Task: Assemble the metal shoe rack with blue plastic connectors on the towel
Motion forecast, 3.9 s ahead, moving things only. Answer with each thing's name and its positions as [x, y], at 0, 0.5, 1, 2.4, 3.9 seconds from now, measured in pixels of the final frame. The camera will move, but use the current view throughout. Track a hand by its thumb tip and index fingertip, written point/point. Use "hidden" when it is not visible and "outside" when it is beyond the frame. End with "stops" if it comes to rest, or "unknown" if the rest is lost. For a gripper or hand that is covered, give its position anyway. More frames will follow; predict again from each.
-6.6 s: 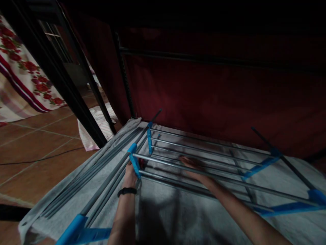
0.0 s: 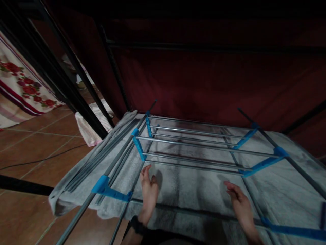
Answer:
metal shoe rack with blue connectors: [198, 161] [198, 157] [196, 159] [196, 159] [192, 155]
left hand: [152, 176]/[152, 166] [144, 167]/[143, 160] [142, 167]/[144, 163] [146, 161]/[145, 163] [145, 157]/[143, 160]
right hand: [228, 190]/[224, 184] [188, 171]/[184, 165] [187, 169]/[183, 167] [188, 168]/[182, 166] [243, 179]/[242, 171]

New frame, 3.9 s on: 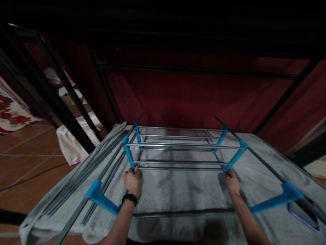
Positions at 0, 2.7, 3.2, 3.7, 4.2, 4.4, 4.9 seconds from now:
left hand: [136, 168]/[134, 172] [139, 169]/[137, 167] [147, 216]/[152, 210] [121, 219]/[121, 208] [121, 214]/[123, 211] [121, 214]/[123, 212] [122, 213]/[123, 209]
right hand: [227, 177]/[226, 170] [221, 181]/[224, 173] [193, 217]/[188, 205] [195, 217]/[187, 213] [195, 214]/[186, 210] stops

